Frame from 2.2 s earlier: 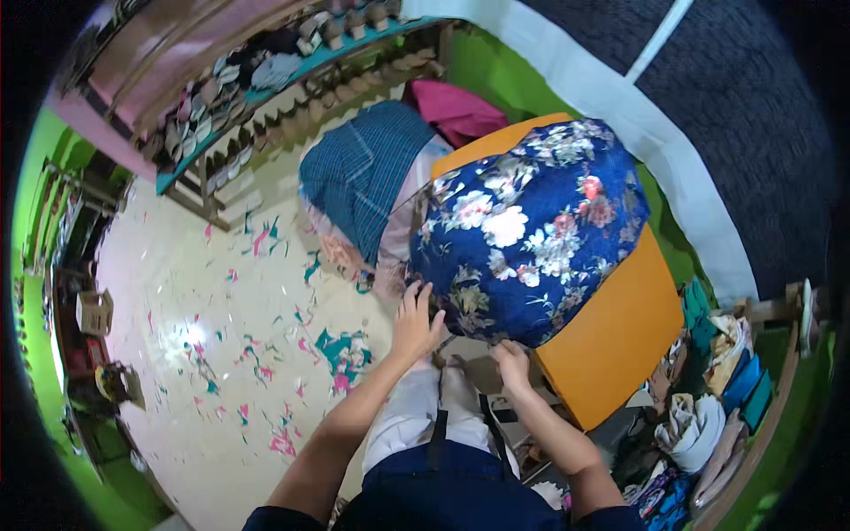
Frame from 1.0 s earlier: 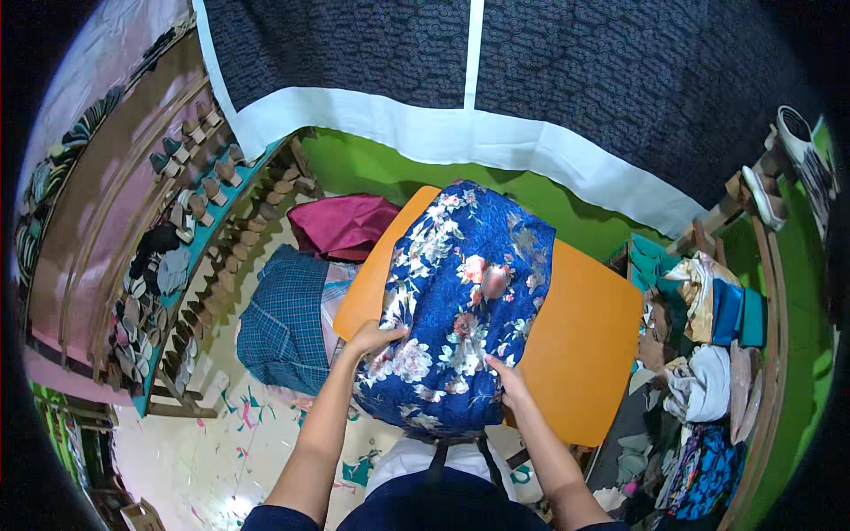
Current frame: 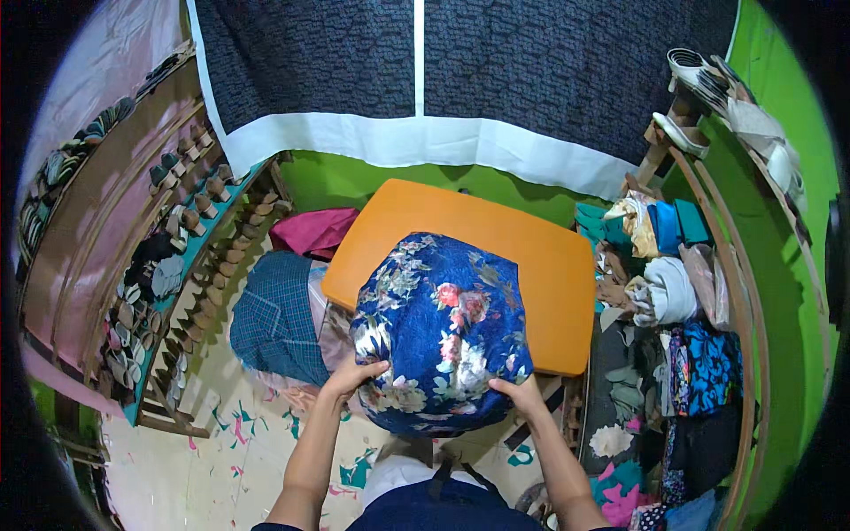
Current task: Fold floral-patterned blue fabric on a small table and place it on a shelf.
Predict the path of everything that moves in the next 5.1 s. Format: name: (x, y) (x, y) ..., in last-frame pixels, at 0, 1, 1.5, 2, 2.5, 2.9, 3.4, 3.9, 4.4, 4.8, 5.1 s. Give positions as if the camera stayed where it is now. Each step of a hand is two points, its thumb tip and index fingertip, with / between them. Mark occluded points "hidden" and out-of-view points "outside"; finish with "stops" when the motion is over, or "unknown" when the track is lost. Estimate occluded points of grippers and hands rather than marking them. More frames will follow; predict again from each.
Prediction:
blue floral fabric: (441, 335) (468, 256) (442, 256) (446, 245) (450, 245) (456, 266) (455, 274) (452, 273) (451, 277) (449, 274) (458, 270)
left hand: (388, 365)/(388, 347) (404, 185)/(411, 185) (382, 197)/(373, 194) (440, 215)/(435, 197) (437, 211)/(425, 191) (420, 275)/(384, 258) (422, 289)/(421, 292) (430, 330)/(396, 328) (403, 333)/(396, 332) (445, 332)/(411, 317) (444, 322)/(443, 317)
right hand: (492, 382)/(502, 354) (502, 169)/(500, 173) (474, 182)/(486, 189) (443, 209)/(447, 193) (458, 213)/(459, 198) (485, 259)/(490, 239) (496, 277)/(493, 285) (498, 316)/(513, 304) (508, 327)/(528, 317) (485, 332)/(487, 325) (510, 329)/(519, 323)

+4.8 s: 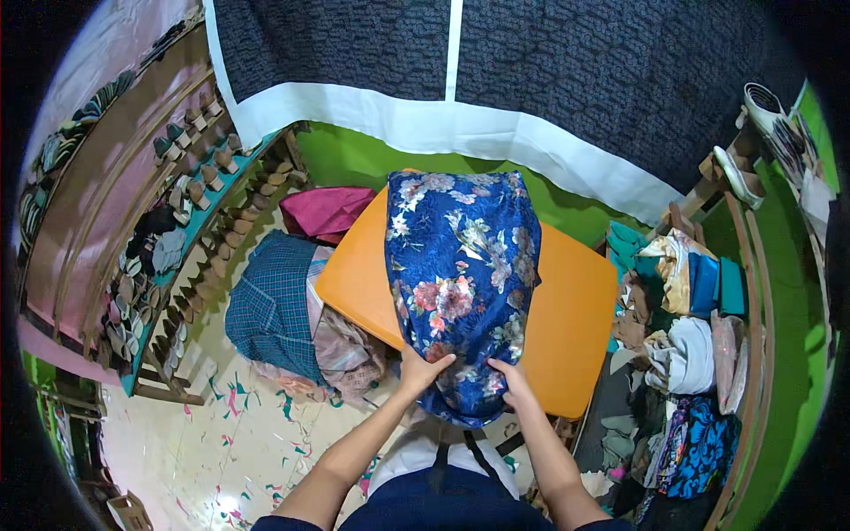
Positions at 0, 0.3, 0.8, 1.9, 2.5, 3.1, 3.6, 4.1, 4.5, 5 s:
blue floral fabric: (462, 292) (471, 291) (461, 276) (458, 278) (458, 285) (466, 283) (468, 282) stops
left hand: (447, 357)/(414, 332) (448, 349)/(448, 342) (439, 343)/(454, 337) (442, 369)/(439, 359) (372, 321)/(394, 319) (419, 321)/(443, 314) (430, 336)/(447, 334) (411, 308)/(412, 307) (427, 299)/(398, 285) (481, 306)/(472, 281)
right hand: (490, 361)/(494, 351) (516, 364)/(528, 357) (502, 349)/(455, 341) (503, 324)/(474, 312) (510, 371)/(474, 359) (470, 373)/(464, 359) (483, 375)/(486, 365) (561, 306)/(565, 304) (542, 290)/(552, 277) (482, 299)/(481, 276)

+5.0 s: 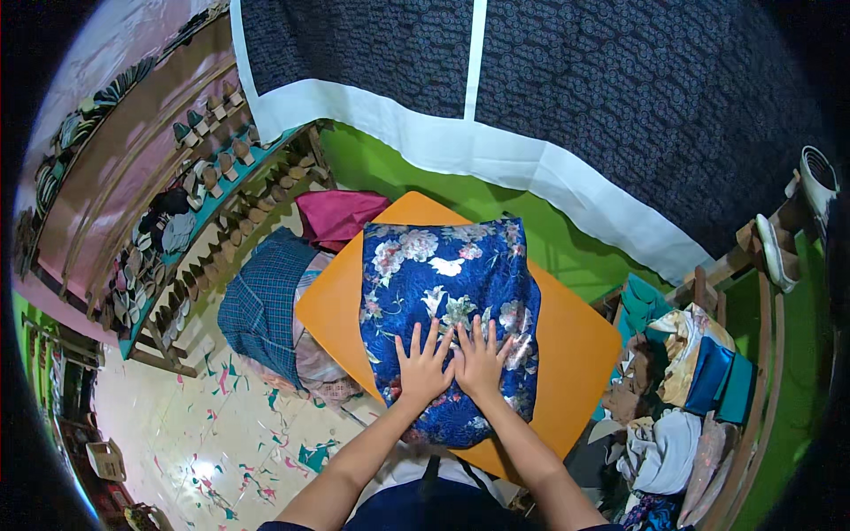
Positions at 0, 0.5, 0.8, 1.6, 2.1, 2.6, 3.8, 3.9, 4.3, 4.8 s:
blue floral fabric: (449, 327) (448, 321) (446, 321) (456, 322) (457, 320) (459, 323) (473, 340) (477, 345) (508, 310) (467, 334)
left hand: (455, 358)/(450, 331) (452, 358)/(449, 333) (452, 358)/(449, 333) (437, 303)/(433, 280) (427, 235)/(419, 223) (397, 253)/(389, 239) (490, 289)/(487, 280) (490, 294)/(486, 287) (503, 268)/(501, 273) (389, 296)/(410, 290)
right hand: (458, 351)/(462, 326) (461, 349)/(460, 326) (460, 349)/(459, 327) (504, 377)/(531, 358) (494, 401)/(511, 400) (547, 393)/(569, 408) (536, 394)/(528, 386) (531, 389)/(525, 381) (551, 363)/(557, 360) (518, 391)/(523, 383)

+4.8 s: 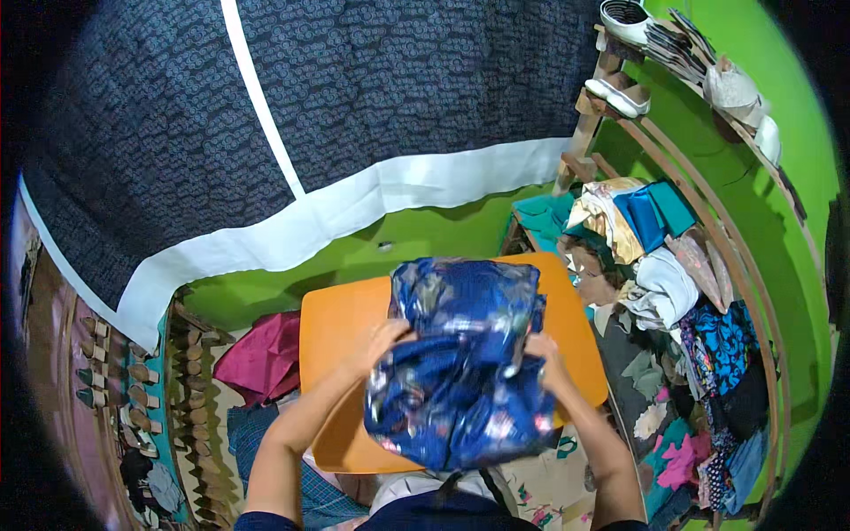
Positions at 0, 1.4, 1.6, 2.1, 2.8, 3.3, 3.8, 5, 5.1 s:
blue floral fabric: (462, 361) (484, 329) (475, 350) (477, 359) (466, 380) (464, 384) (467, 379) (498, 351) (531, 323)
left hand: (379, 389)/(391, 371) (444, 322)/(458, 331) (422, 346)/(434, 354) (420, 362)/(429, 369) (464, 368)/(455, 343) (458, 367)/(450, 343) (455, 408)/(411, 397) (445, 330)/(437, 327) (472, 293)/(466, 288)
right hand: (536, 361)/(533, 352) (550, 356)/(541, 343) (534, 355)/(534, 353) (483, 394)/(478, 358) (489, 368)/(486, 338) (495, 351)/(499, 325) (491, 321)/(493, 314) (552, 360)/(536, 366) (587, 336)/(572, 342)

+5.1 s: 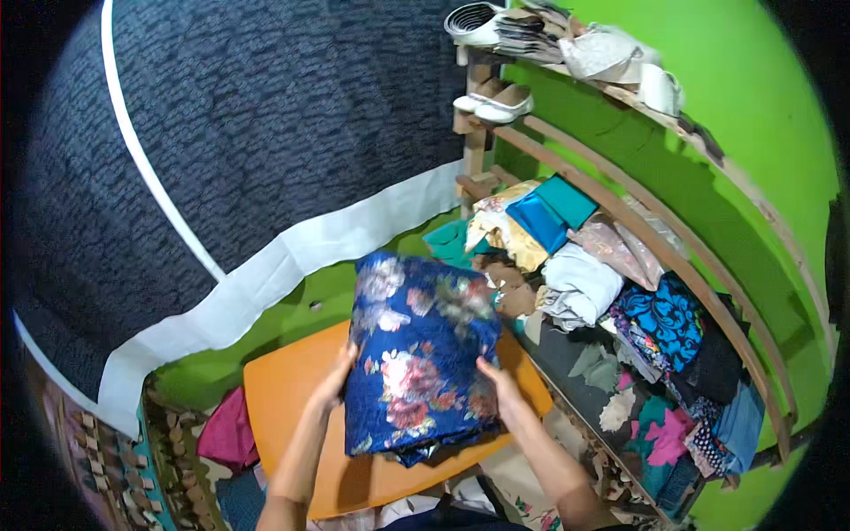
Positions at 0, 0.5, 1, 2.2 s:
blue floral fabric: (421, 358) (560, 189) (584, 143) (561, 120)
left hand: (353, 345)/(358, 340) (522, 139)/(512, 146) (558, 144)/(543, 113) (547, 167)/(538, 139)
right hand: (481, 358)/(473, 366) (624, 203)/(608, 206) (628, 153)/(614, 143) (562, 169)/(572, 142)

